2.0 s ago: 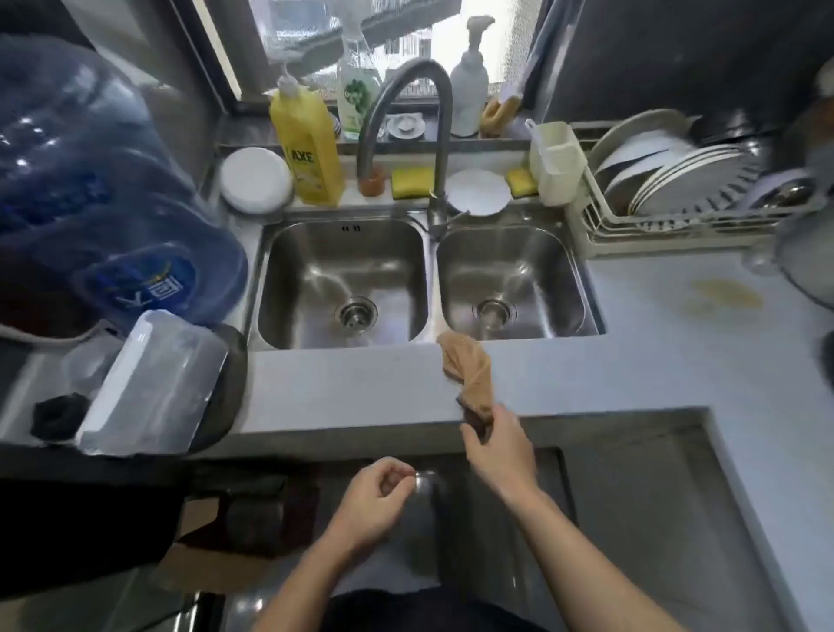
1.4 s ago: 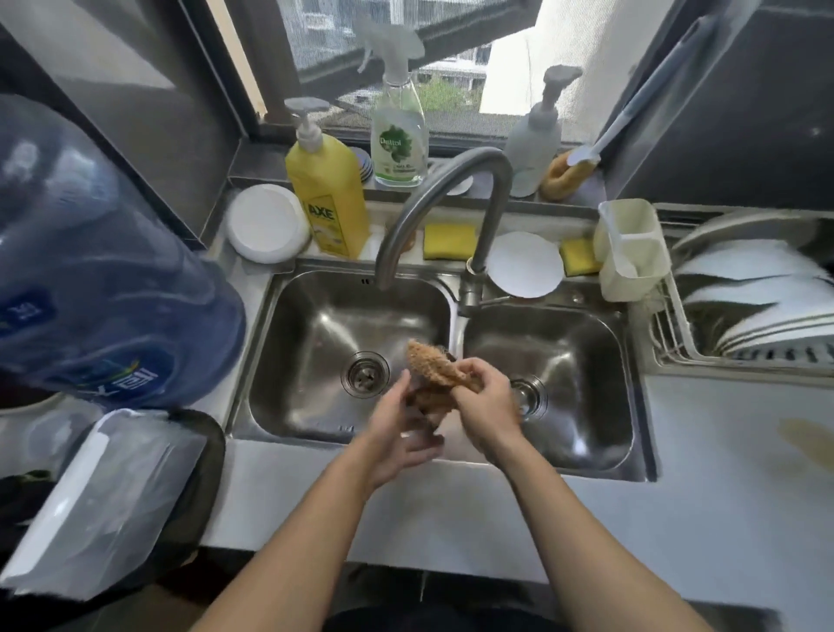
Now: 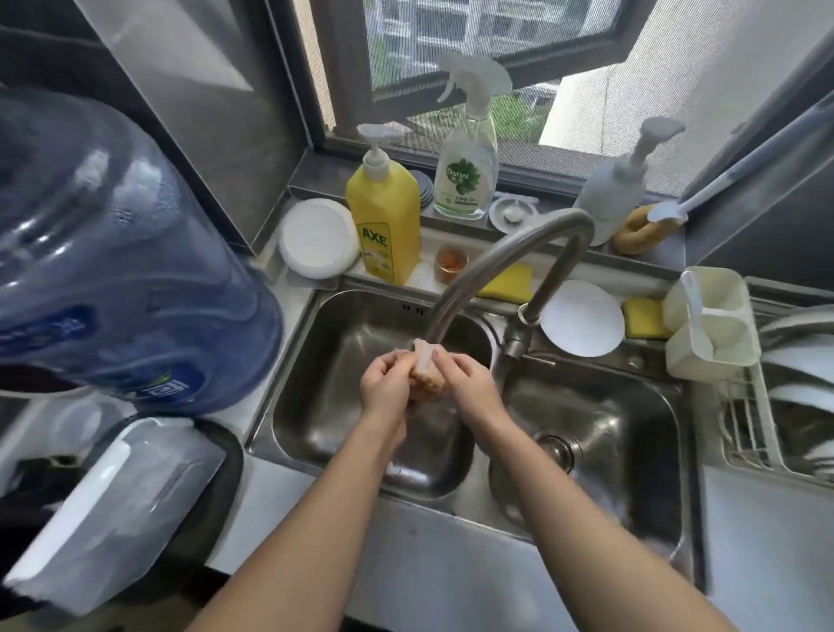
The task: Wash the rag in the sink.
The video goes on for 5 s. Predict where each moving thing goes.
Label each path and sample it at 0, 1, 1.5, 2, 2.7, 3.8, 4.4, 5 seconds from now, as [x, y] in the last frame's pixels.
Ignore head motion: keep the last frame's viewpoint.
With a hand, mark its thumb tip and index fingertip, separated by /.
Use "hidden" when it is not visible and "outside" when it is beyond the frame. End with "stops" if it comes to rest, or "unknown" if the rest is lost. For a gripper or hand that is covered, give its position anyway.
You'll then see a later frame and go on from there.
orange-brown rag: [425, 370] [418, 375] [416, 390] [399, 388] [419, 422] [407, 387] [412, 398] [418, 409]
left hand: [416, 358]/[413, 357] [406, 399]/[414, 374] [393, 379]/[401, 362] [382, 345]/[387, 333] [411, 377]/[411, 378] [401, 371]/[405, 368] [383, 355]/[391, 353] [408, 436]/[409, 393]
right hand: [432, 353]/[429, 365] [407, 378]/[411, 370] [426, 381]/[424, 387] [426, 410]/[427, 417] [421, 371]/[413, 370] [535, 350]/[535, 345] [424, 407]/[420, 404] [433, 427]/[440, 368]

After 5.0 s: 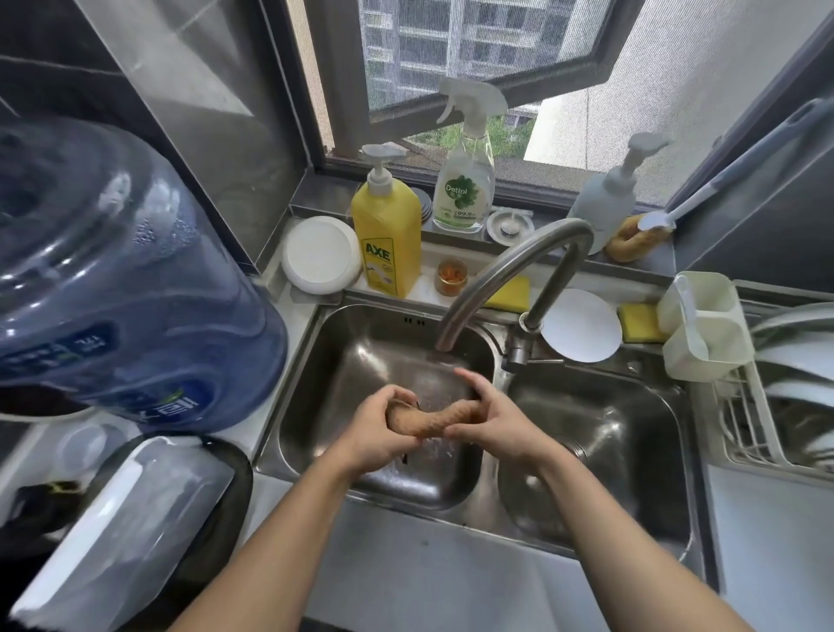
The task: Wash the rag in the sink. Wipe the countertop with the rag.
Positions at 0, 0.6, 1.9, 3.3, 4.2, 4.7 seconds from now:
orange-brown rag: [429, 418] [431, 424] [418, 419] [446, 415] [541, 465] outside
left hand: [420, 445]/[419, 403] [412, 407]/[410, 406] [415, 388]/[423, 402] [428, 398]/[434, 405] [466, 463]/[473, 463] outside
right hand: [444, 435]/[448, 377] [442, 402]/[436, 406] [419, 449]/[401, 433] [436, 426]/[448, 424] [534, 467]/[540, 461] outside

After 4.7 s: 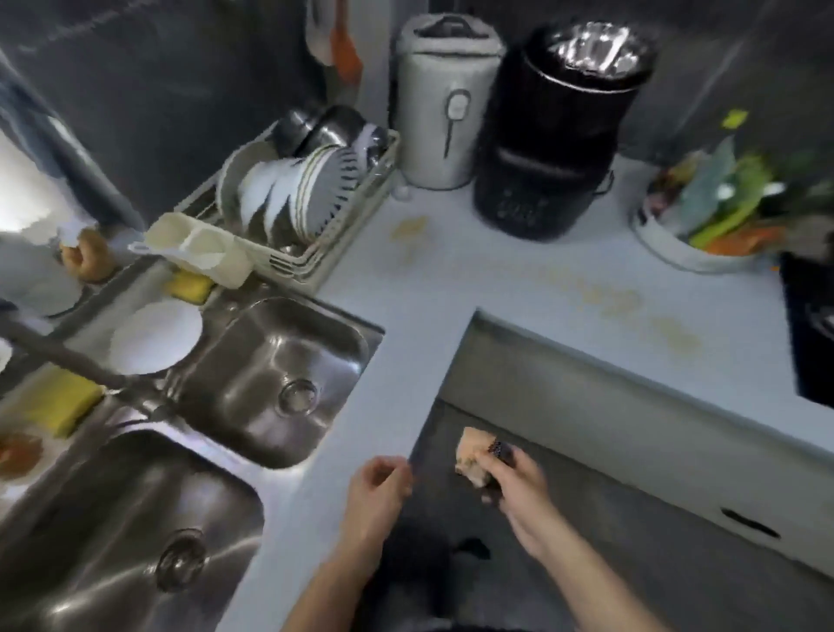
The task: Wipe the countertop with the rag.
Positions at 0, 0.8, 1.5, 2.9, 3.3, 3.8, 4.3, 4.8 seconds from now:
orange-brown rag: [478, 456] outside outside outside outside outside outside outside
left hand: [408, 476]/[414, 482] outside outside outside outside outside outside outside
right hand: [475, 456]/[477, 454] outside outside outside outside outside outside outside

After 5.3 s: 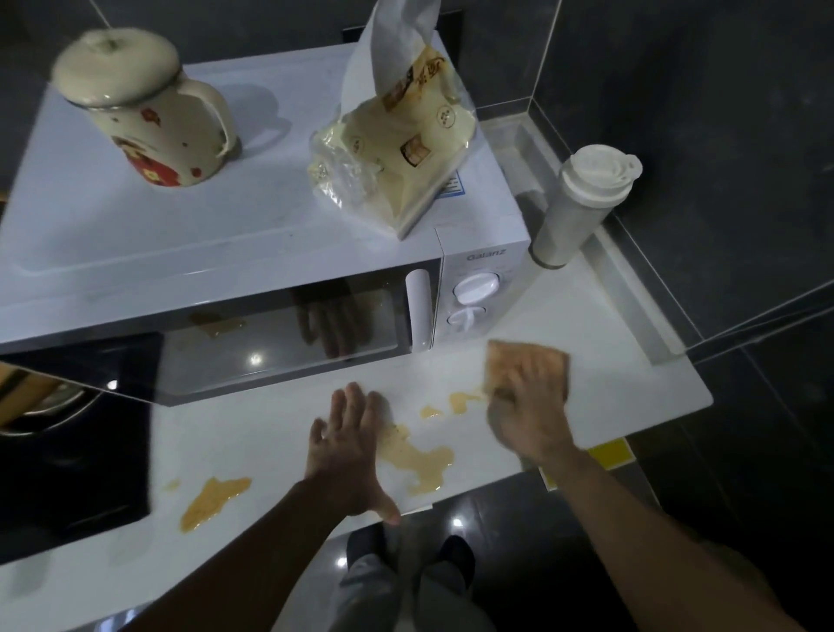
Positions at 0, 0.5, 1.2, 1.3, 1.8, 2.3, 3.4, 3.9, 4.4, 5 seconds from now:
orange-brown rag: [526, 373] [535, 402] [562, 381] [593, 363] [532, 312] [509, 276] [619, 354] [626, 401] [653, 395] [656, 394]
left hand: [404, 512]/[374, 388] [484, 481]/[447, 370] [542, 458]/[521, 351] [538, 454]/[516, 345] [523, 413]/[502, 341] [518, 433]/[509, 340] [542, 462]/[510, 343] stops
right hand: [502, 395]/[505, 358] [527, 436]/[512, 384] [542, 413]/[537, 360] [576, 392]/[573, 340] [519, 343]/[509, 306] [500, 307]/[487, 276] [598, 371]/[611, 323] [602, 421]/[613, 372] [609, 388]/[667, 370] [616, 378]/[666, 368]

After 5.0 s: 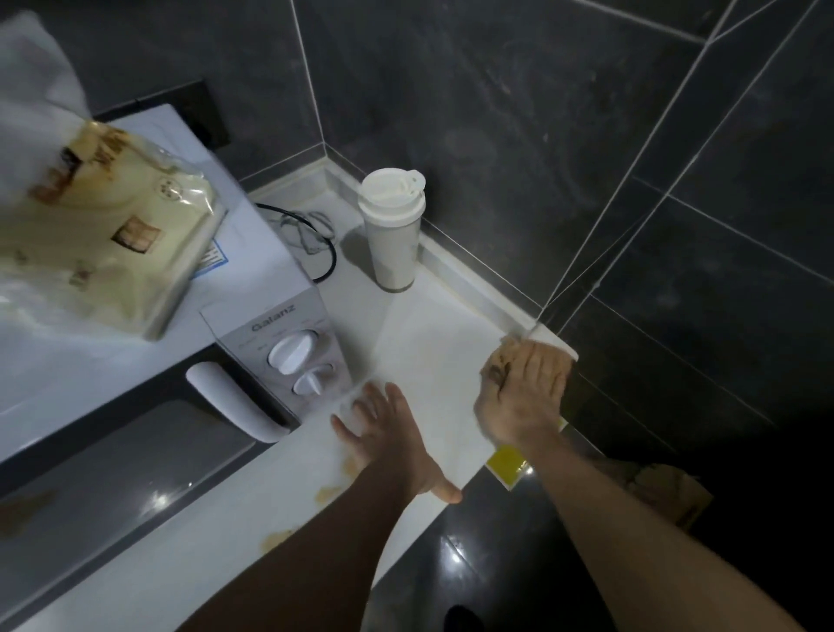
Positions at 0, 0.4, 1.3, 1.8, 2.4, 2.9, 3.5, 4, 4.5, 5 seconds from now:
orange-brown rag: [528, 371] [444, 376] [427, 355] [435, 344] [448, 322] [401, 433] [365, 438] [373, 411] [339, 433] [288, 471]
left hand: [456, 494]/[383, 381] [403, 530]/[337, 407] outside/[266, 480] outside/[265, 477] outside/[263, 476] outside/[263, 478] outside/[255, 485] outside/[209, 542] stops
right hand: [489, 371]/[527, 343] [416, 401]/[428, 357] [401, 360]/[395, 360] [411, 354]/[407, 331] [431, 322]/[422, 305] [404, 470]/[372, 438] [342, 461]/[336, 418] [350, 425]/[342, 402] [302, 450]/[300, 424] [274, 498]/[250, 475]

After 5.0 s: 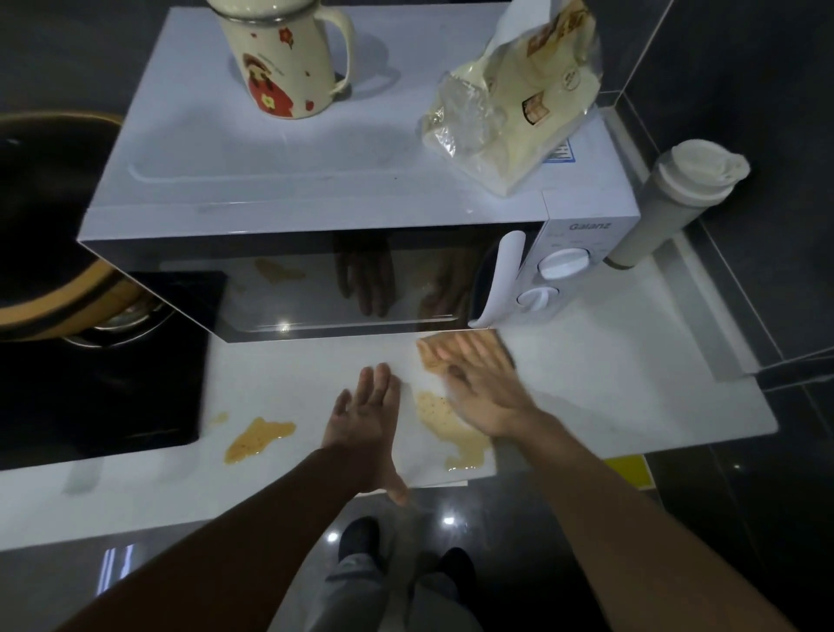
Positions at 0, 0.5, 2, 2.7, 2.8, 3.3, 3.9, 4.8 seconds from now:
orange-brown rag: [464, 356] [614, 384] [518, 425] [502, 361] [463, 366] [514, 349] [440, 357] [503, 460]
left hand: [413, 493]/[392, 368] [414, 495]/[393, 369] [414, 492]/[396, 370] [395, 489]/[376, 376] [391, 490]/[374, 378] [390, 486]/[373, 377] [389, 485]/[374, 378] [391, 493]/[375, 379]
right hand: [448, 368]/[433, 341] [591, 381]/[597, 364] [490, 453]/[498, 398] [469, 368]/[483, 338] [443, 385]/[439, 345] [486, 344]/[482, 320] [422, 370]/[414, 340] [473, 476]/[497, 428]

